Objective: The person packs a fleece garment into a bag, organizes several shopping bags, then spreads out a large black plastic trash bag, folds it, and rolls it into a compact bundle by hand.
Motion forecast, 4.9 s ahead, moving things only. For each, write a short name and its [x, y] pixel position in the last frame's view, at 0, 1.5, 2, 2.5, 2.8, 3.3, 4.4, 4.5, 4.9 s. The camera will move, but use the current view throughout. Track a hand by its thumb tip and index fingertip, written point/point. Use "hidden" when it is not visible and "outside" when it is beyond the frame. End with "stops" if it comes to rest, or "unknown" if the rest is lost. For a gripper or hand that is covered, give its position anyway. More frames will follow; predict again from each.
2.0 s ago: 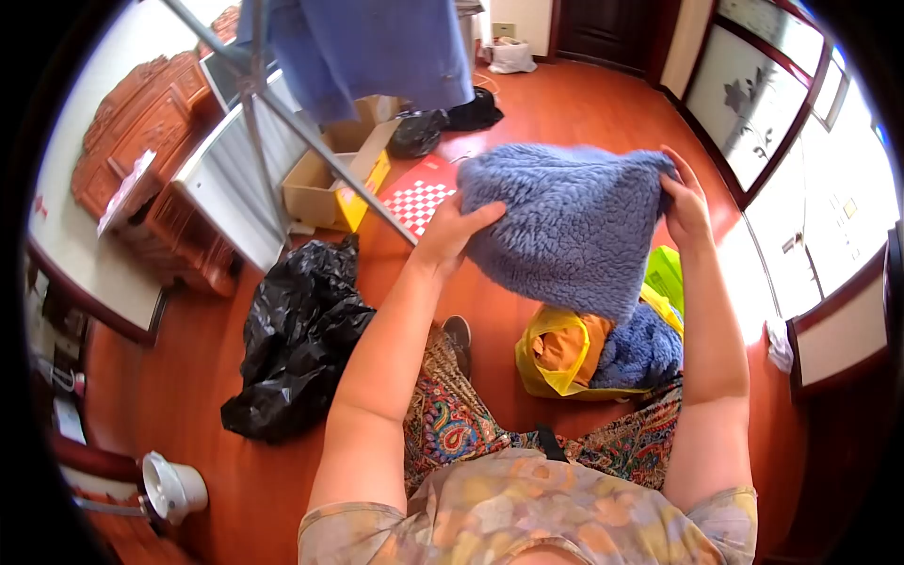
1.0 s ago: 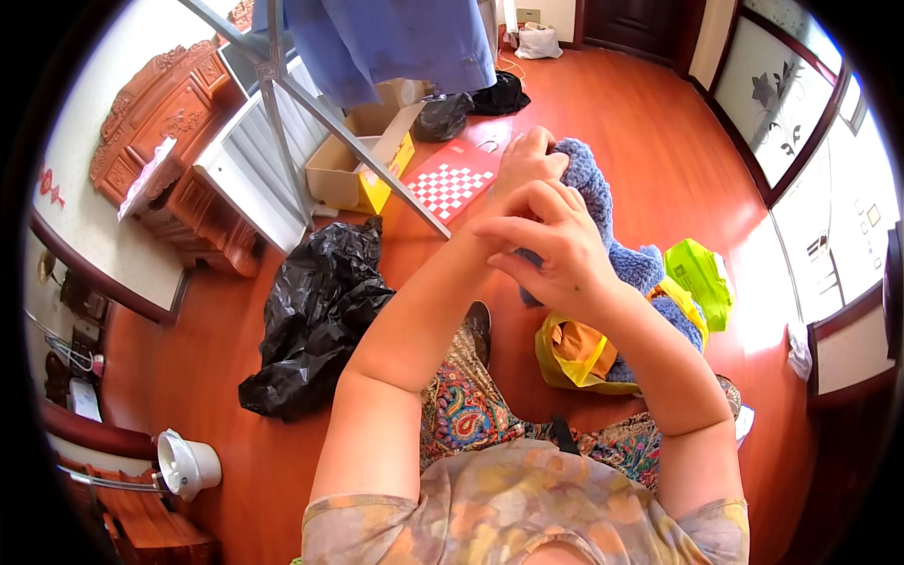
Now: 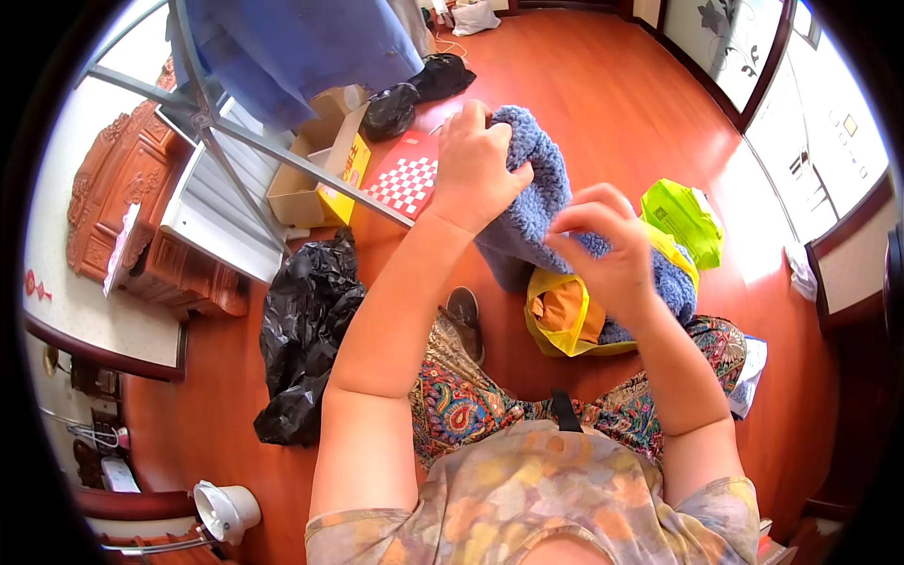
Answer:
blue fleece garment: [534, 198] [520, 118] [467, 86] [445, 113] [477, 227] [484, 312] [636, 261] [633, 275] [619, 279]
yellow plastic bag of clothes: [593, 308] [593, 308] [593, 308] [593, 308] [593, 308] [593, 308] [593, 308] [593, 308] [558, 260]
left hand: [525, 163]/[502, 139] outside outside outside [356, 45]/[333, 21] [412, 286]/[436, 281] [599, 250]/[602, 247] [609, 271]/[602, 255] [568, 280]/[565, 271]
right hand: [555, 235]/[561, 229] [627, 250]/[637, 222] [541, 205]/[569, 132] [533, 257]/[517, 179] [557, 304]/[518, 248] [539, 296]/[514, 217] [702, 270]/[695, 255] [664, 275]/[687, 266] [649, 287]/[678, 259]

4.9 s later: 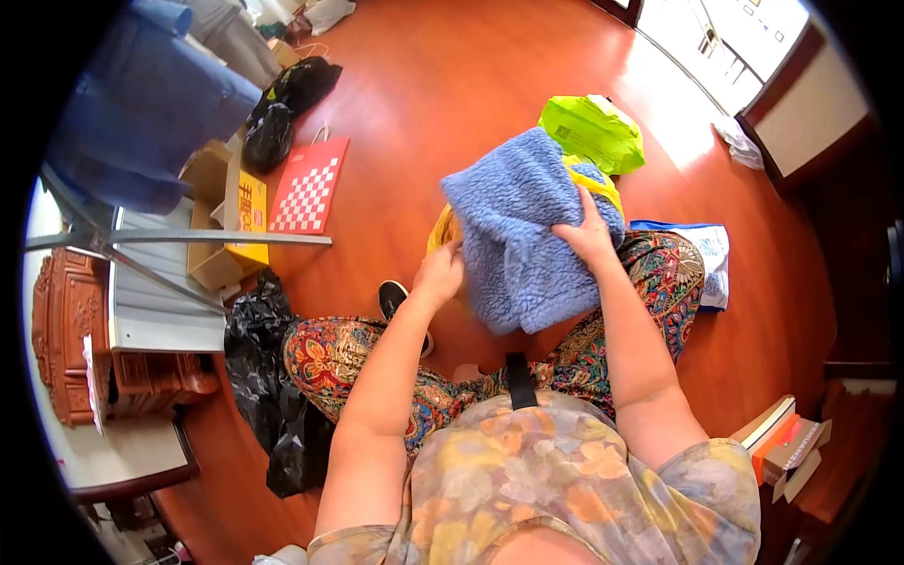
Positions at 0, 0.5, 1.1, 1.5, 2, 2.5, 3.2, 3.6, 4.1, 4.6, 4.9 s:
blue fleece garment: [520, 230] [513, 227] [508, 218] [505, 204] [501, 201] [499, 205] [515, 219] [535, 226] [508, 224] [508, 224] [517, 235]
yellow plastic bag of clothes: [449, 233] [397, 261] [370, 263] [379, 260] [312, 270] [339, 271] [323, 264] [346, 232] [358, 281] [520, 232] [656, 113]
left hand: [464, 253]/[460, 243] [436, 276]/[437, 272] [461, 286]/[468, 291] [479, 291]/[486, 296] [452, 262]/[465, 267] [464, 264]/[478, 275] [446, 246]/[462, 249] [458, 255]/[470, 260] [452, 259]/[460, 260] [478, 196]/[452, 162] [547, 211]/[530, 155]
right hand: [557, 227]/[583, 184] [541, 225]/[573, 191] [539, 297]/[508, 262] [511, 244]/[504, 221] [504, 266]/[500, 231] [527, 286]/[516, 256] [535, 286]/[529, 281] [532, 293]/[536, 289] [572, 281]/[575, 273] [575, 180]/[577, 177] [571, 163]/[575, 167]

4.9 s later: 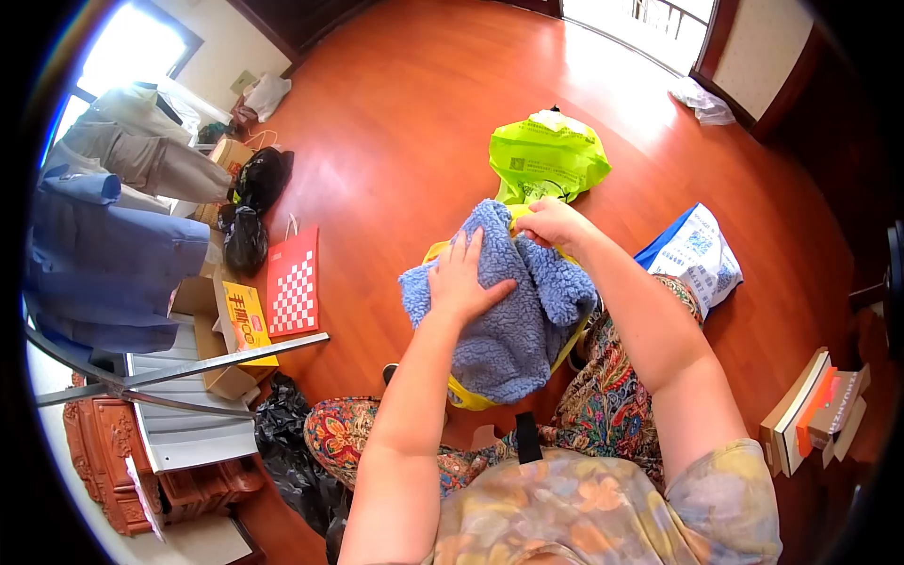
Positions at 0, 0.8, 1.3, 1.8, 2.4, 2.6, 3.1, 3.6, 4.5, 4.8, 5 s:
blue fleece garment: [487, 314] [498, 345] [487, 343] [481, 355] [486, 324] [486, 324] [483, 326] [329, 300] [311, 285] stops
yellow plastic bag of clothes: [480, 346] [492, 302] [479, 301] [480, 308] [500, 302] [507, 301] [498, 328] [361, 293] [348, 281] [333, 300] [333, 297]
left hand: [508, 286]/[475, 231] [501, 285]/[492, 258] [486, 296]/[462, 256] [492, 330]/[467, 286] [424, 372]/[389, 357] [419, 376]/[411, 378] [375, 361]/[380, 370] [257, 360]/[262, 359] [267, 356]/[268, 349] [253, 364]/[256, 365] [260, 357]/[255, 352]
right hand: [518, 228]/[524, 231] [512, 293]/[518, 296] [511, 271]/[511, 270] [508, 287]/[512, 291] [511, 276]/[521, 270] [512, 274]/[525, 273] [489, 275]/[500, 279] [282, 267]/[291, 266] [434, 346]/[436, 334] [632, 223]/[629, 202] [760, 277]/[764, 259]

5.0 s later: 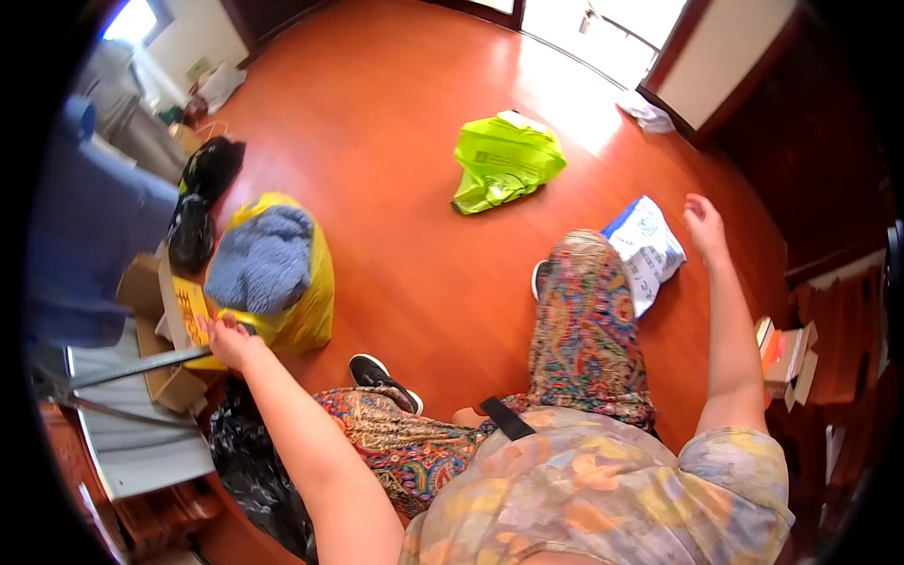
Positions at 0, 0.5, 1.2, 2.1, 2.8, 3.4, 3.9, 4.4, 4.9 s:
white tote bag with blue handles: [644, 249] [644, 249] [646, 227] [470, 219] [441, 334] [423, 290] [411, 271] [395, 265] [360, 251]
left hand: [217, 318]/[211, 314] [234, 327]/[230, 319] [271, 337]/[267, 325] [437, 228]/[436, 219] [383, 316]/[381, 279] [364, 316]/[367, 298] [477, 333]/[442, 273] [378, 294]/[375, 284] [346, 278]/[341, 290]
right hand: [686, 210]/[686, 196] [635, 329]/[645, 330] [655, 249]/[650, 248] [548, 218]/[539, 203] [481, 303]/[466, 287] [478, 254]/[480, 245] [448, 283]/[429, 250] [452, 211]/[452, 215] [473, 233]/[470, 230]

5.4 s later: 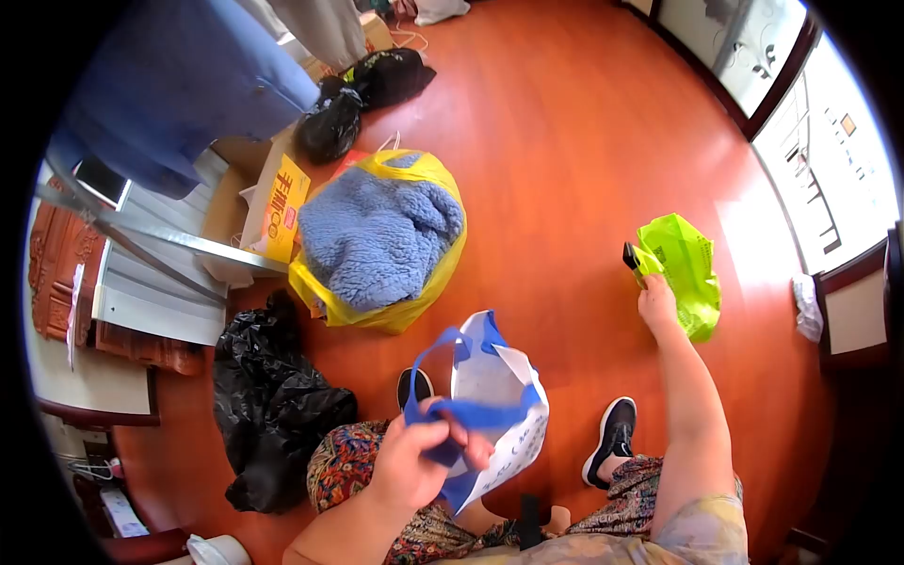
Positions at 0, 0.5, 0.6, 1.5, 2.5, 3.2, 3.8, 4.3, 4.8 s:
white tote bag with blue handles: [492, 410] [427, 466] [432, 454] [459, 441] [454, 413] [472, 441] [480, 510] [471, 481] [480, 507]
lime green plastic bag with black handles: [681, 271] [638, 284] [611, 306] [639, 346] [630, 395] [629, 379] [604, 432] [621, 428] [612, 405]
left hand: [439, 430]/[458, 433] [420, 440]/[395, 351] [437, 419]/[405, 352] [427, 361]/[447, 363] [548, 369]/[549, 375] [524, 385]/[524, 379] [501, 423]/[499, 404] [505, 433]/[503, 404] [438, 427]/[430, 432]
right hand: [648, 293]/[647, 282] [775, 317]/[789, 292] [749, 345]/[754, 321] [793, 403]/[792, 394] [732, 530]/[728, 527] [718, 447]/[736, 429] [675, 426]/[683, 385] [723, 382]/[725, 382] [721, 371]/[718, 362]

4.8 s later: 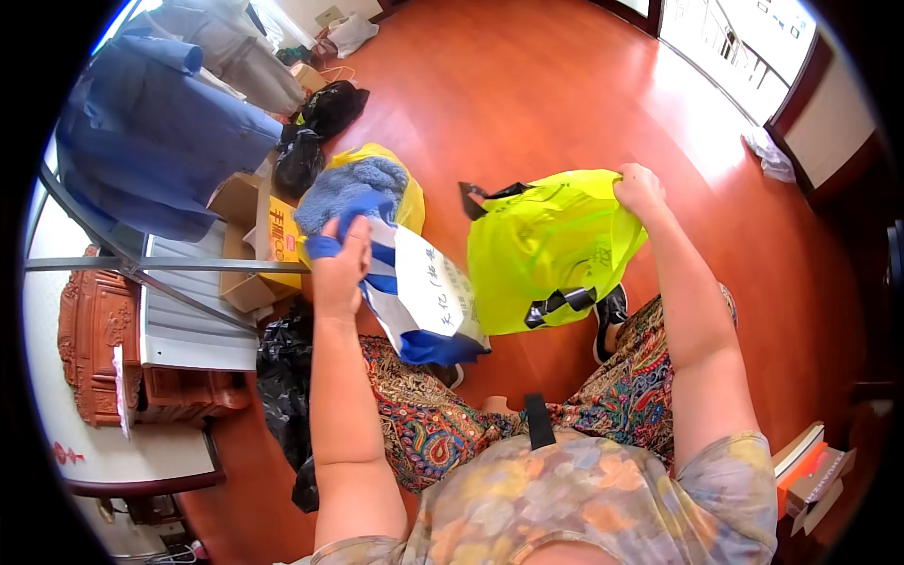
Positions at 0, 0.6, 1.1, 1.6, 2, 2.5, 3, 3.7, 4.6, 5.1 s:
white tote bag with blue handles: [421, 294] [450, 274] [455, 303] [526, 248] [598, 276] [532, 234] [561, 222] [585, 238] [528, 258] [515, 273]
lime green plastic bag with black handles: [551, 249] [569, 263] [574, 285] [550, 311] [561, 320] [584, 343] [584, 343] [561, 324] [520, 300] [521, 310]
left hand: [364, 219]/[364, 229] [203, 85]/[238, 87] [245, 83]/[244, 97] [420, 56]/[404, 57] [562, 105]/[552, 96] [600, 137]/[597, 128] [651, 246]/[638, 193] [509, 314]/[504, 303] [474, 292]/[457, 256] [466, 295]/[454, 275]
right hand: [620, 180]/[620, 178] [605, 204]/[600, 209] [606, 248]/[609, 265] [601, 248]/[602, 273] [608, 252]/[609, 263] [616, 335]/[607, 228] [665, 257]/[657, 247] [684, 251]/[674, 247] [610, 243]/[607, 240] [573, 266]/[583, 265]

